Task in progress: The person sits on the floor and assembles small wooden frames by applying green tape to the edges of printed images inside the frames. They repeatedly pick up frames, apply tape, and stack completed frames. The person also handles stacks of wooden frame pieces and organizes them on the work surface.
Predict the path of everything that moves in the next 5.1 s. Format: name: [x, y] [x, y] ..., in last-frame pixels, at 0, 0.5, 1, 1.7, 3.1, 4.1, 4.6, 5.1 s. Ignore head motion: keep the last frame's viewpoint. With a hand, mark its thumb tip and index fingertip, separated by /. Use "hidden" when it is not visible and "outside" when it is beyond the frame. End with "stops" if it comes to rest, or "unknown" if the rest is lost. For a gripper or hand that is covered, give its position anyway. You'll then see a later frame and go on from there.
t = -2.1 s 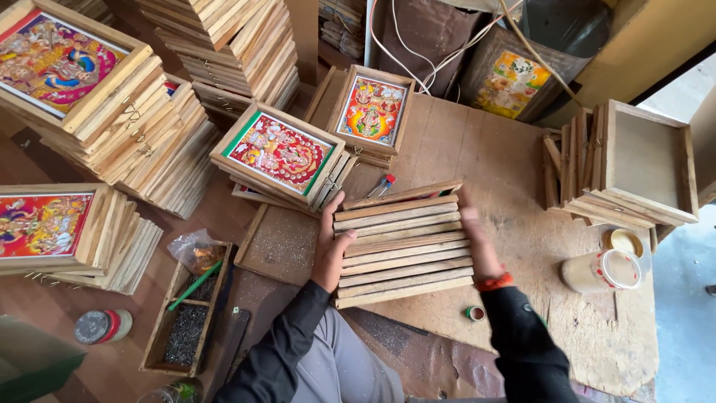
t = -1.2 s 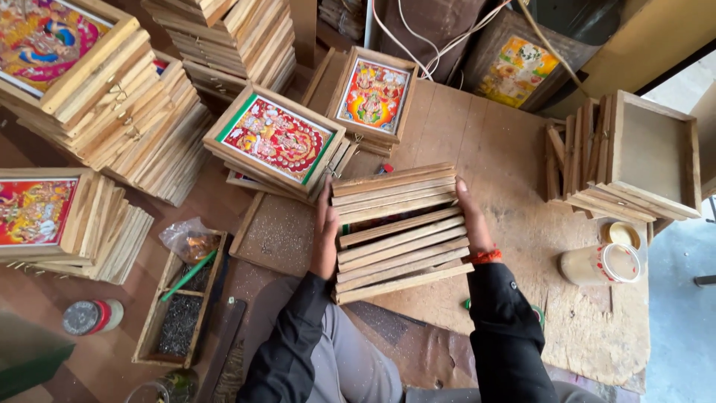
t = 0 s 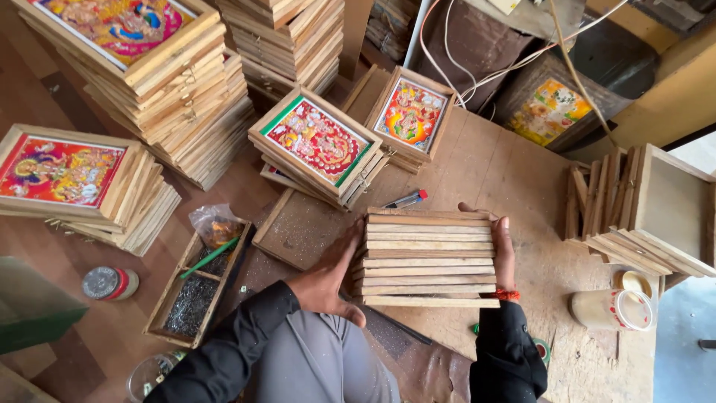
stack of wooden frames with orange deity print: [430, 257] [428, 251] [431, 252] [432, 250] [438, 249] outside [22, 158] [25, 167]
left hand: [362, 322]/[356, 221] [376, 306]/[362, 213] [383, 301]/[366, 213] [376, 286]/[365, 210] [382, 294]/[373, 207] outside outside/[11, 125] outside
right hand: [507, 218]/[469, 210] [512, 224]/[478, 203] [532, 254]/[491, 221] [530, 248]/[494, 218] [453, 294]/[483, 230] [75, 148]/[85, 150] [93, 159]/[124, 166] [356, 218]/[366, 201]

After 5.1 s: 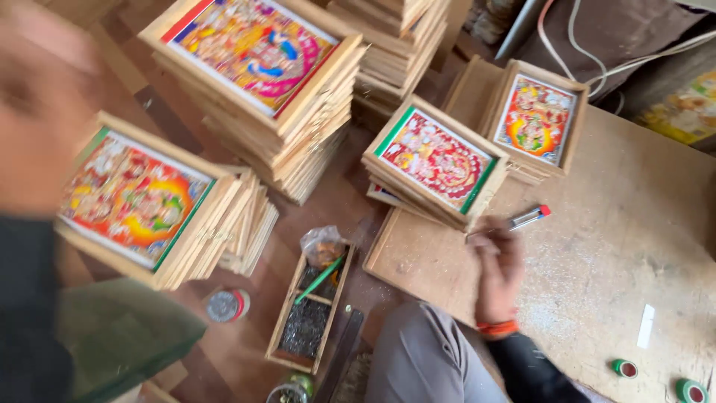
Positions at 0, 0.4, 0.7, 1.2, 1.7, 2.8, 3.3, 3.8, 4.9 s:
stack of wooden frames with red deity print: [436, 160] [428, 159] [413, 157] [408, 180] [563, 294] [585, 311] [470, 301] outside [152, 153]
left hand: [166, 86]/[142, 33] [426, 135]/[396, 91] [396, 138]/[363, 114] [376, 176]/[367, 177] [509, 321]/[505, 245] [513, 353]/[517, 273] [396, 396]/[383, 326] outside [488, 236]/[479, 223]
right hand: [477, 242]/[486, 221] [464, 197]/[472, 182] [462, 196]/[468, 182] [463, 218]/[480, 184] [588, 352]/[644, 291] [620, 366]/[631, 319] [603, 269]/[564, 221] [497, 292]/[500, 248] [516, 328]/[520, 302]

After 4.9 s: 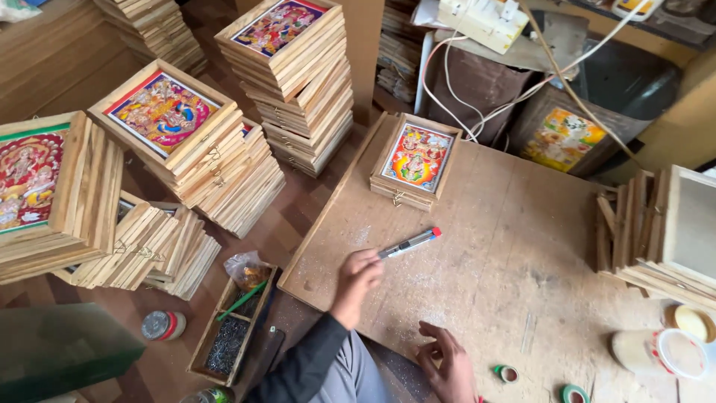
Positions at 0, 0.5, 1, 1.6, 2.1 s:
single wooden frame with orange deity print: [416, 156] [418, 159] [522, 207] [461, 299] [440, 319]
left hand: [377, 261]/[374, 250] [437, 216]/[436, 193] [469, 192]/[458, 199] [426, 328]/[427, 317] [431, 385]/[433, 370]
right hand: [417, 349]/[422, 324] [411, 351]/[404, 325] [399, 367]/[398, 341] [541, 383]/[547, 367] [508, 380]/[510, 370]

